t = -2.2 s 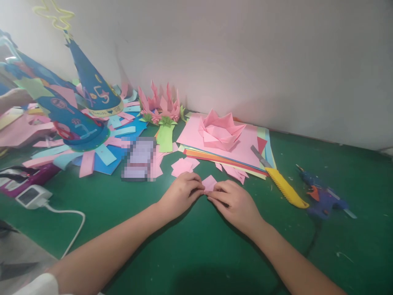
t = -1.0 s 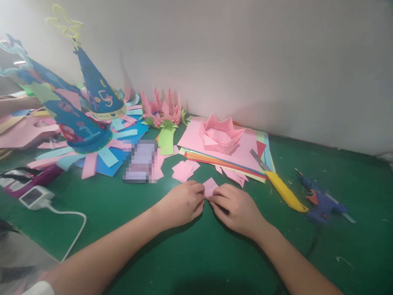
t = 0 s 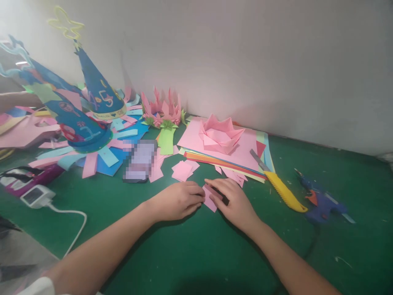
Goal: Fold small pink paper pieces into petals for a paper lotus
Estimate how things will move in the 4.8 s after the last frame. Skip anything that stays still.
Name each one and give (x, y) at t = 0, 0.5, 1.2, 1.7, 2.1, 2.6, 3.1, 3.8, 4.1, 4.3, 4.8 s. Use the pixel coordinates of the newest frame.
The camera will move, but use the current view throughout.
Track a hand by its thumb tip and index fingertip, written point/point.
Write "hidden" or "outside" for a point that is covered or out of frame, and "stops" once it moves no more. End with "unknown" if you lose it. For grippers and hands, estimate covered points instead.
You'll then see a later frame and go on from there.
right hand: (213, 193)/(205, 181) (212, 193)/(208, 196) (212, 195)/(206, 197) (214, 199)/(206, 202) (215, 199)/(207, 202) stops

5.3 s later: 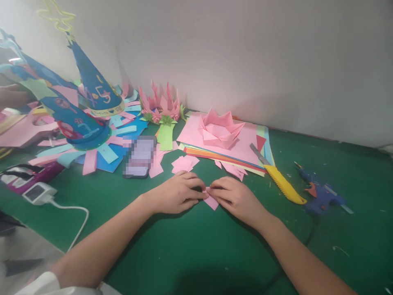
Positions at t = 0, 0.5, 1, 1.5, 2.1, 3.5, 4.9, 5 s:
small pink folded paper piece: (211, 199) (211, 197) (212, 198) (212, 199) (212, 199) (211, 198) (209, 187) (208, 187)
right hand: (214, 194)/(208, 198) (217, 189)/(210, 189) (213, 189)/(213, 192) (213, 190)/(210, 194) (213, 194)/(207, 195) (214, 195)/(210, 197) (220, 189)/(223, 195) (212, 199)/(210, 195)

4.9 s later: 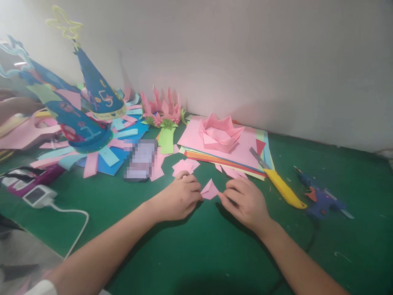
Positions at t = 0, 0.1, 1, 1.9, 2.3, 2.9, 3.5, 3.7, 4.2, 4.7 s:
left hand: (199, 199)/(201, 203) (199, 199)/(202, 202) (202, 193)/(208, 194) (205, 196)/(209, 198) (205, 195)/(206, 198) (204, 194)/(205, 194) (203, 194)/(204, 191) (203, 195)/(202, 195) stops
right hand: (220, 193)/(223, 200) (212, 203)/(211, 199) (213, 198)/(208, 198) (214, 202)/(210, 206) (213, 203)/(207, 204) (211, 204)/(205, 202) (211, 204)/(203, 201) (212, 204)/(203, 201) stops

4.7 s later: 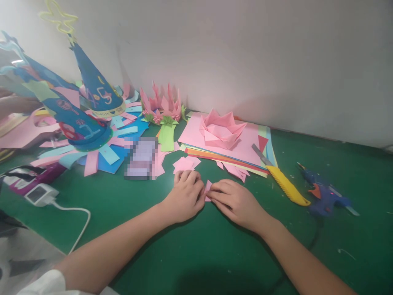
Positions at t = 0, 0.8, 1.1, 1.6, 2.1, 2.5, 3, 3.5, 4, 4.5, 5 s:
left hand: (204, 191)/(201, 193) (201, 190)/(203, 190) (201, 190)/(205, 189) (200, 190)/(206, 188) (201, 190)/(207, 186) (203, 191)/(207, 184) (203, 192)/(209, 182) (203, 191)/(208, 183) (202, 192)/(207, 181) (201, 191)/(206, 184) (202, 192)/(204, 188)
right hand: (214, 198)/(205, 196) (215, 196)/(209, 195) (215, 197)/(209, 198) (215, 197)/(208, 198) (216, 197)/(208, 197) (215, 197)/(205, 193) (211, 199)/(204, 191) (211, 199)/(204, 193) (210, 197)/(203, 190) (213, 194)/(204, 188) (212, 199)/(206, 199)

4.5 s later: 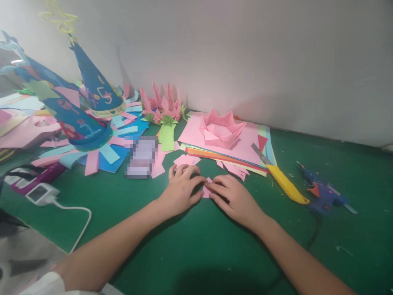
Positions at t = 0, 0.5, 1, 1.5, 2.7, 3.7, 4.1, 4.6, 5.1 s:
left hand: (201, 190)/(206, 183) (202, 191)/(204, 187) (204, 190)/(204, 192) (203, 192)/(204, 192) (205, 194)/(209, 198) (214, 207)/(221, 197) (214, 209)/(224, 199) stops
right hand: (213, 193)/(204, 186) (212, 197)/(206, 198) (209, 191)/(208, 194) (206, 188)/(211, 194) (227, 181)/(221, 183) (222, 182)/(217, 180) (223, 181)/(219, 180) (220, 183)/(220, 187) (221, 184)/(220, 184)

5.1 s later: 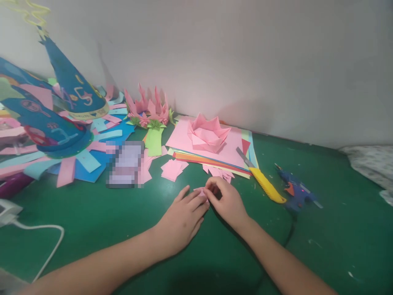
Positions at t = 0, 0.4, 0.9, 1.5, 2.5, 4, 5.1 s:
left hand: (203, 216)/(213, 205) (202, 216)/(211, 206) (202, 215)/(209, 207) (202, 217)/(210, 208) (204, 217)/(208, 206) (188, 196)/(200, 199) (188, 200)/(200, 203)
right hand: (208, 188)/(207, 189) (207, 190)/(206, 192) (209, 191)/(206, 197) (210, 193)/(206, 199) (210, 197)/(209, 201) (207, 199)/(202, 203) (206, 199)/(202, 203)

